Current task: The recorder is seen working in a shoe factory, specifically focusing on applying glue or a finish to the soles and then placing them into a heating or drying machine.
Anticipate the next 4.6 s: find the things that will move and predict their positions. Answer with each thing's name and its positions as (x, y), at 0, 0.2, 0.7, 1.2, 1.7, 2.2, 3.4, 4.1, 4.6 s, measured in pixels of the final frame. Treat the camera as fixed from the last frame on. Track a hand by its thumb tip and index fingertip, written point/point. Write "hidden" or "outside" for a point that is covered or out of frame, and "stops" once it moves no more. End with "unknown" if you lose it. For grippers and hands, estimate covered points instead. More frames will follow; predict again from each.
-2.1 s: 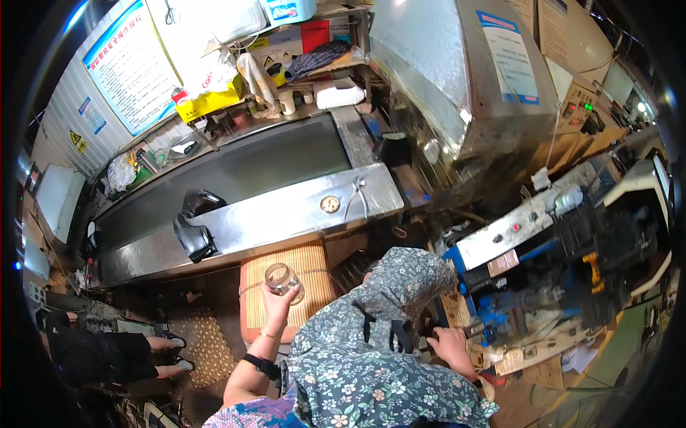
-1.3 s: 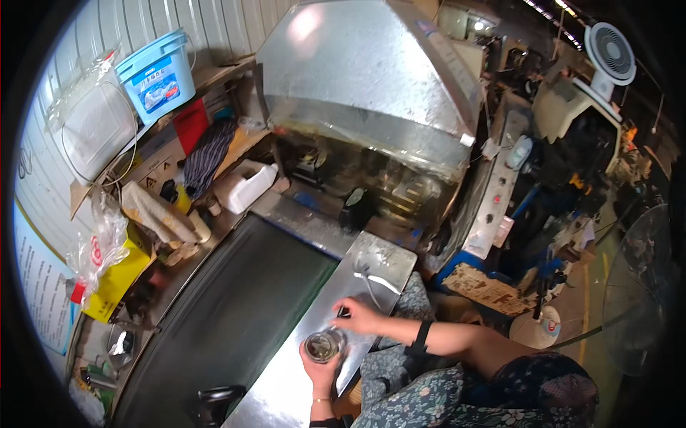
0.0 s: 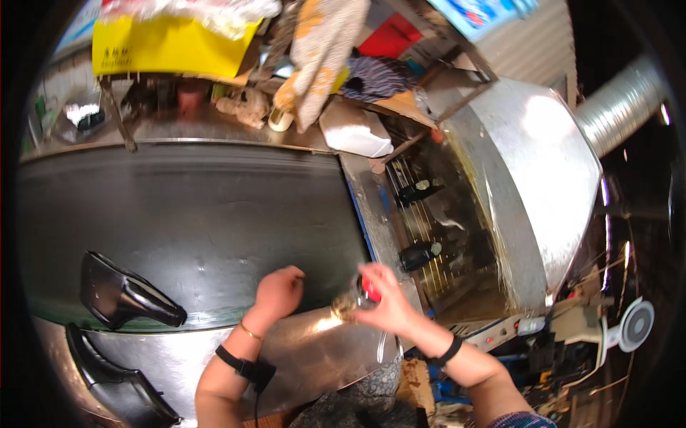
clear glass jar: (352, 300) (299, 190) (250, 121) (243, 122) stops
red jar lid: (370, 289) (314, 167) (254, 108) (246, 105) stops
black ankle boot with white insole: (123, 294) (123, 294) (123, 294) (123, 294) (101, 289) (434, 395) (423, 398) (412, 399) (414, 403)
left hand: (298, 282)/(300, 277) (315, 312)/(315, 305) (307, 297)/(309, 285) (281, 273)/(273, 249) (154, 269)/(116, 280) outside/(398, 381) (422, 378)/(427, 355) (407, 375)/(407, 355) (407, 361)/(404, 355)
right hand: (348, 312)/(359, 266) (296, 196)/(316, 159) (241, 136)/(267, 98) (370, 394)/(371, 379) (390, 414)/(389, 408) (466, 378)/(478, 346) (410, 404)/(406, 398) (399, 389)/(404, 386) (397, 395)/(400, 380)

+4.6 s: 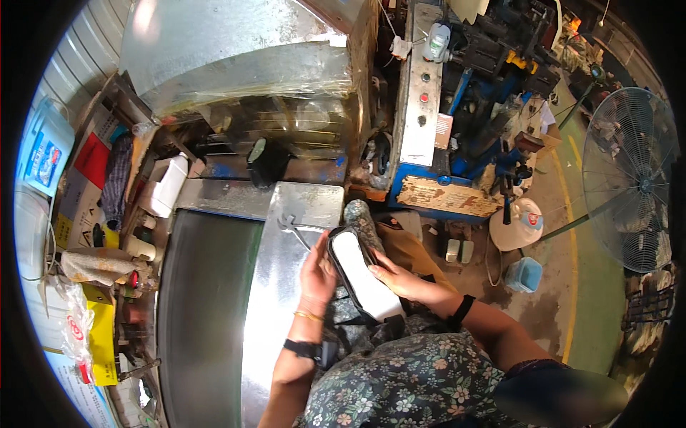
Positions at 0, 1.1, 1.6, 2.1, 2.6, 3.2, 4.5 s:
black ankle boot with white insole: (363, 276) (362, 282) (374, 274) (418, 274) (274, 150) (265, 140) (265, 140)
black ankle boot with white insole: outside outside outside outside outside outside (366, 284)
left hand: (325, 249)/(335, 237) (346, 240)/(349, 229) (373, 244)/(363, 223) (299, 263)/(288, 251) (305, 264)/(295, 252) (302, 265)/(289, 252) (367, 274)/(336, 232)
right hand: (370, 268)/(370, 247) (351, 239)/(341, 234) (378, 229)/(362, 219) (469, 254)/(447, 249) (273, 174)/(291, 148) (348, 290)/(343, 289) (355, 247)/(347, 228)

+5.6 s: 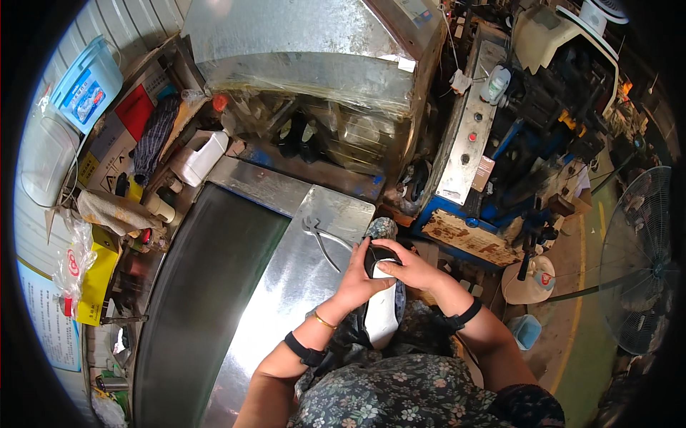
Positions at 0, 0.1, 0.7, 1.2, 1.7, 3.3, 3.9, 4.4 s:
black ankle boot with white insole: (383, 297) (383, 298) (387, 291) (381, 302) (368, 295) (376, 300) (404, 291) (335, 141)
left hand: (393, 283)/(370, 242) (393, 286)/(371, 245) (384, 258)/(377, 233) (378, 266)/(373, 247) (346, 271)/(344, 278) (382, 252)/(386, 243) (315, 276)/(306, 260) (298, 291)/(293, 277)
right hand: (379, 267)/(375, 245) (379, 270)/(376, 246) (407, 277)/(396, 283) (383, 276)/(393, 276) (371, 291)/(385, 270) (406, 240)/(384, 241) (453, 278)/(433, 273) (338, 242)/(330, 234)

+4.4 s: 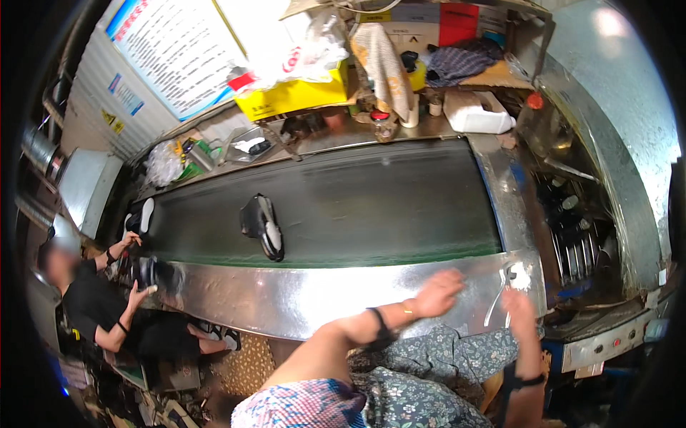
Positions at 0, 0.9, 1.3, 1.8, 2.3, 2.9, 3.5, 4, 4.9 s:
black ankle boot with white insole: (263, 226) (462, 295) (512, 388) (509, 396) (496, 389) (504, 388) (502, 377) (511, 392) (485, 421)
left hand: (450, 296)/(461, 284) (418, 310)/(426, 298) (497, 380)/(533, 342) (503, 383)/(533, 350) (517, 367)/(527, 350) (520, 336)/(523, 342) (498, 327)/(501, 330) (531, 357)/(538, 354) (510, 391)/(526, 385)
right hand: (511, 305)/(513, 293) (514, 325)/(525, 304) (507, 366)/(526, 351) (509, 380)/(531, 365) (517, 371)/(504, 360) (503, 379)/(513, 370) (497, 371)/(518, 368) (533, 357)/(533, 346) outside/(495, 421)

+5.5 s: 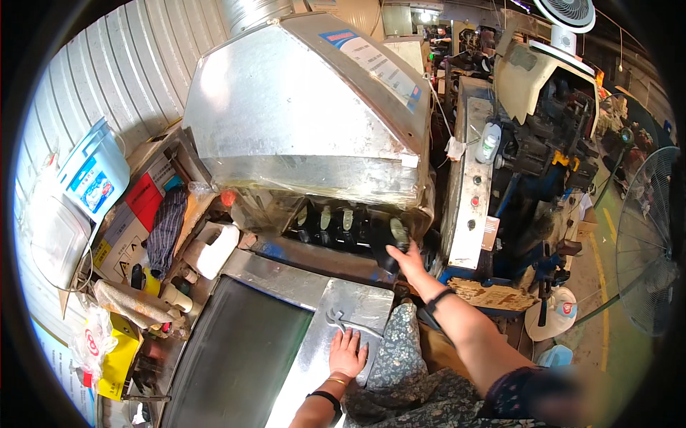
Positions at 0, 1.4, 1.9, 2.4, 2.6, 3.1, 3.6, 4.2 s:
left hand: (366, 349)/(357, 334) (354, 346)/(348, 332) (352, 348)/(345, 333) (352, 347)/(345, 332) (352, 347)/(345, 333) (350, 345)/(343, 331) (349, 344)/(342, 329) (353, 352)/(347, 337)
right hand: (391, 252)/(398, 243) (526, 306)/(536, 301) (525, 307)/(534, 304) (525, 307)/(533, 303) (524, 306)/(533, 303) (521, 301)/(529, 302) (525, 306)/(530, 303) (527, 310)/(537, 304)

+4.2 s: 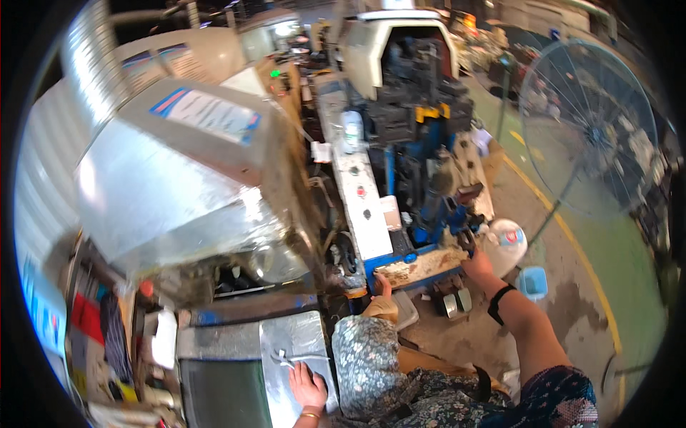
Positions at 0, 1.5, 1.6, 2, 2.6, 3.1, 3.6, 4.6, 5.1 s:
black ankle boot with white insole: hidden hidden hidden hidden hidden hidden outside outside (388, 407)
left hand: (315, 377)/(303, 366) (319, 378)/(300, 368) (320, 380)/(301, 371) (339, 422)/(330, 415) (334, 424)/(329, 418) (334, 425)/(330, 419) (339, 423)/(332, 414) outside (389, 397)/(344, 363)
right hand: (461, 261)/(470, 251) (462, 256)/(468, 252) (462, 256)/(468, 252) (462, 253)/(471, 243) (467, 252)/(475, 242) (469, 251)/(475, 244) (463, 216)/(463, 208) (368, 322)/(356, 310) (371, 391)/(356, 369)

